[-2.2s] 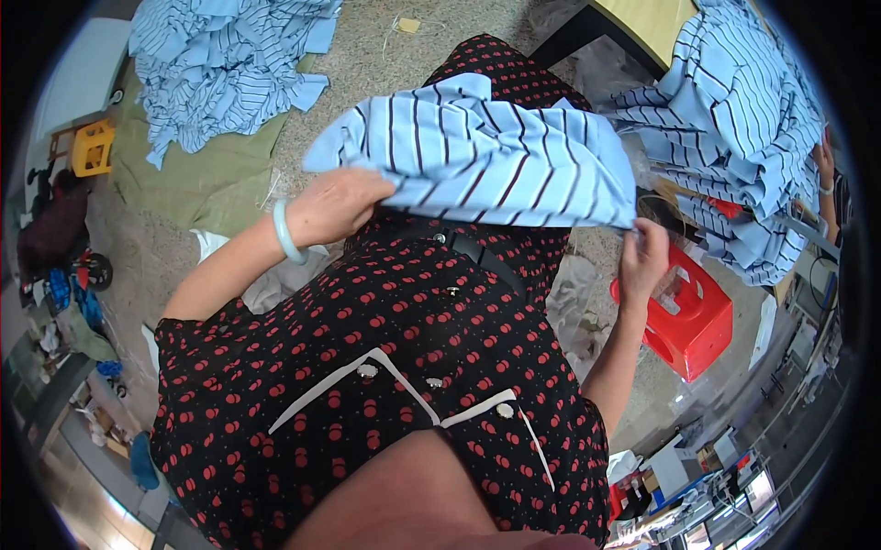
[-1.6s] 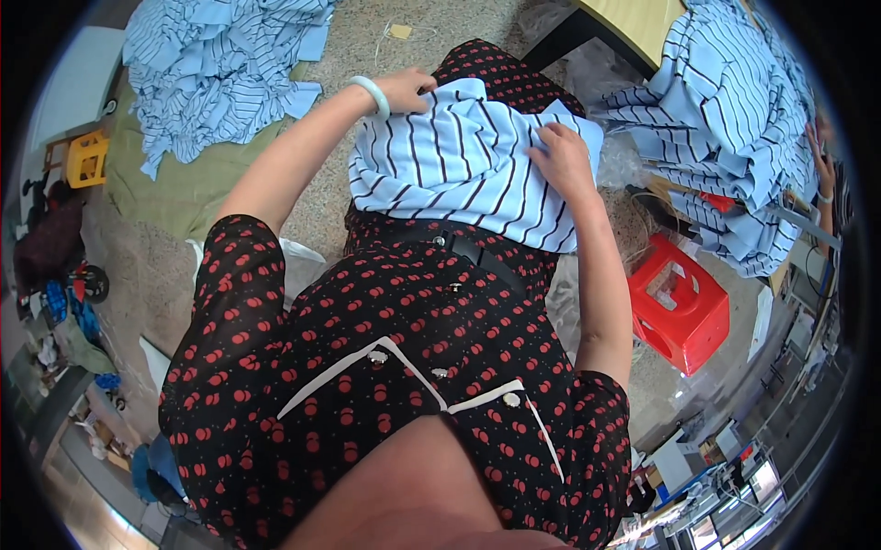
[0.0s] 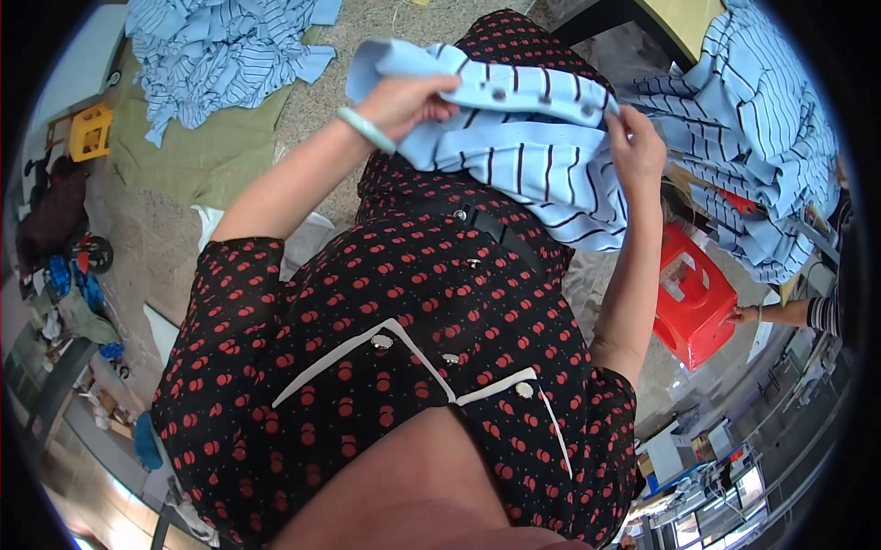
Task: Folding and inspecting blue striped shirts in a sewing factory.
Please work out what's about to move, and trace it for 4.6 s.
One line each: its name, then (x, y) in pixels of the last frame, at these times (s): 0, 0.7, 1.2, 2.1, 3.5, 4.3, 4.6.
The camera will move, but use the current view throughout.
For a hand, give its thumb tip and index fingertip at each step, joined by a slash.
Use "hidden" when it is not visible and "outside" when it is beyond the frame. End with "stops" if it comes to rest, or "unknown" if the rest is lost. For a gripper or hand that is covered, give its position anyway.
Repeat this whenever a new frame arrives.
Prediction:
light blue striped shirt: (509, 137) (523, 127) stops
left hand: (457, 78)/(461, 85) (438, 86)/(441, 97) (432, 112)/(428, 127) (428, 118)/(436, 131) (430, 133)/(424, 131) (421, 125)/(419, 124) (418, 127)/(418, 123)
right hand: (611, 119)/(616, 114) (430, 175)/(442, 163) (444, 158)/(439, 151) (445, 145)/(438, 135) (450, 126)/(445, 114) (439, 121)/(434, 110) (439, 124)/(432, 116)

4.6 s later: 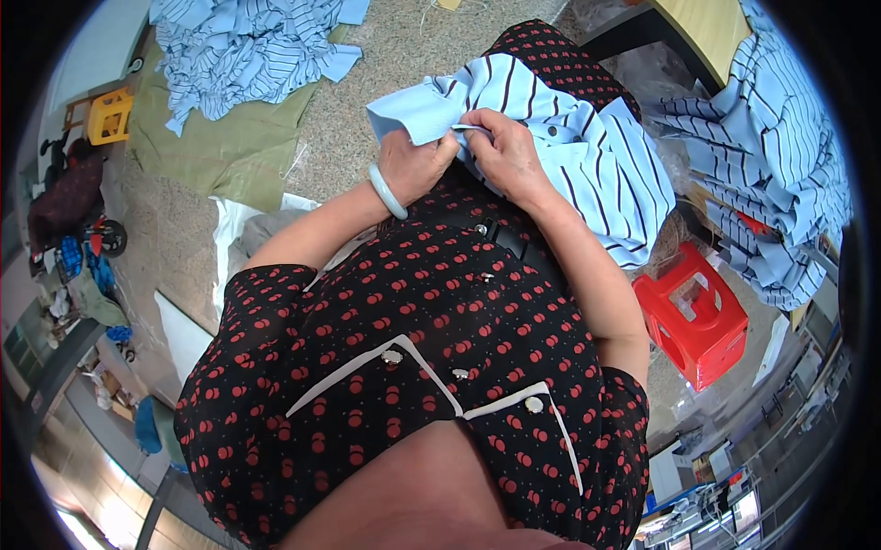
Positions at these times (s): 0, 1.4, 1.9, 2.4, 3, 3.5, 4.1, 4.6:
light blue striped shirt: (555, 142) (534, 134) (549, 137) (549, 128) (560, 131) (562, 134) stops
left hand: (453, 134)/(453, 129) (355, 130)/(355, 120) (475, 141)/(465, 126) (480, 131)/(475, 126) (489, 127)/(477, 130) (485, 128)/(473, 131) (475, 131)/(472, 122) (468, 131)/(470, 125)
right hand: (474, 132)/(467, 123) (498, 176)/(495, 162) (491, 163)/(492, 159) (499, 148)/(492, 139) (497, 142)/(493, 131) stops

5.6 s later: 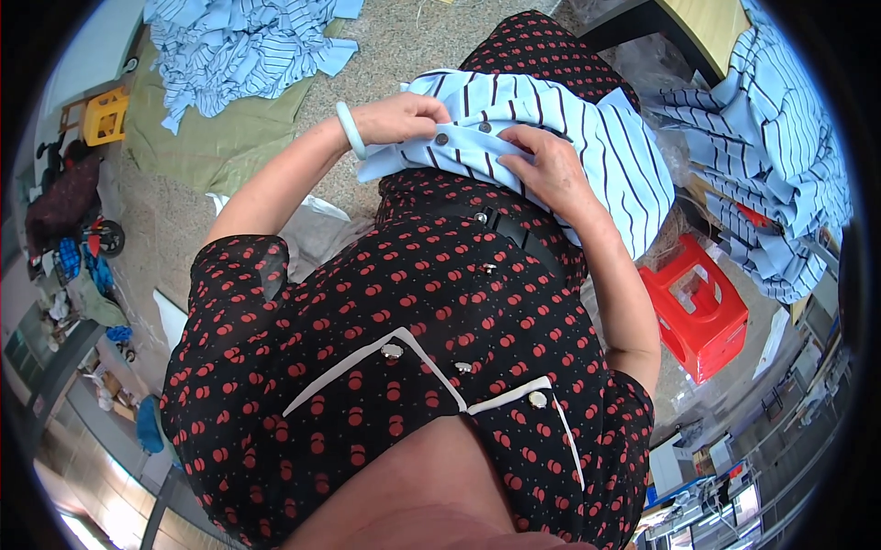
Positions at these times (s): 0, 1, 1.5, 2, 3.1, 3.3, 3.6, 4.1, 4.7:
left hand: (445, 133)/(449, 138) (491, 123)/(473, 123) (491, 123)/(478, 128) (489, 134)/(482, 123) (450, 129)/(446, 125) (486, 128)/(477, 118) (510, 127)/(495, 113) (510, 118)/(499, 114) (515, 118)/(498, 117)
right hand: (505, 160)/(507, 141) (503, 142)/(501, 132) (503, 136)/(502, 125) (508, 137)/(507, 132) (507, 146)/(508, 137) (512, 151)/(513, 143) (523, 144)/(519, 139) (523, 141)/(517, 137) (523, 137)/(520, 126)

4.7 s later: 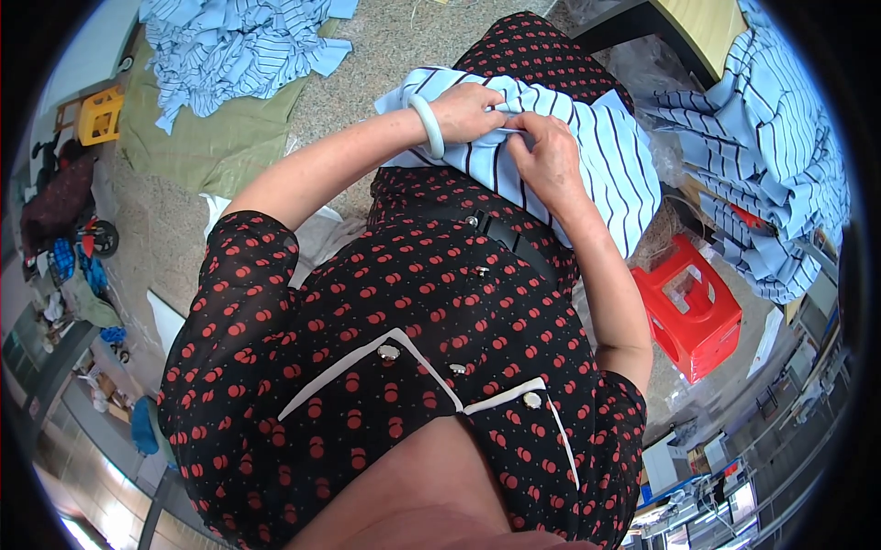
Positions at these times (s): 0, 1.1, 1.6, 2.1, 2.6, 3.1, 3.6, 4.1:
light blue striped shirt: (540, 110) (540, 110) (538, 111) (536, 106) (529, 147) (516, 152) (522, 159) (525, 155)
left hand: (508, 120)/(492, 119) (490, 127)/(485, 123) (488, 135)/(487, 130) (493, 142)/(485, 130) (477, 131)/(477, 122) (472, 136)/(478, 130) (518, 144)/(520, 129) (531, 135)/(529, 128)
right hand: (516, 139)/(513, 128) (519, 137)/(512, 128) (512, 138)/(513, 128) (505, 131)/(515, 124) (620, 110)/(617, 110) (536, 149)/(534, 135) (538, 163)/(537, 154) (551, 152)/(541, 140)

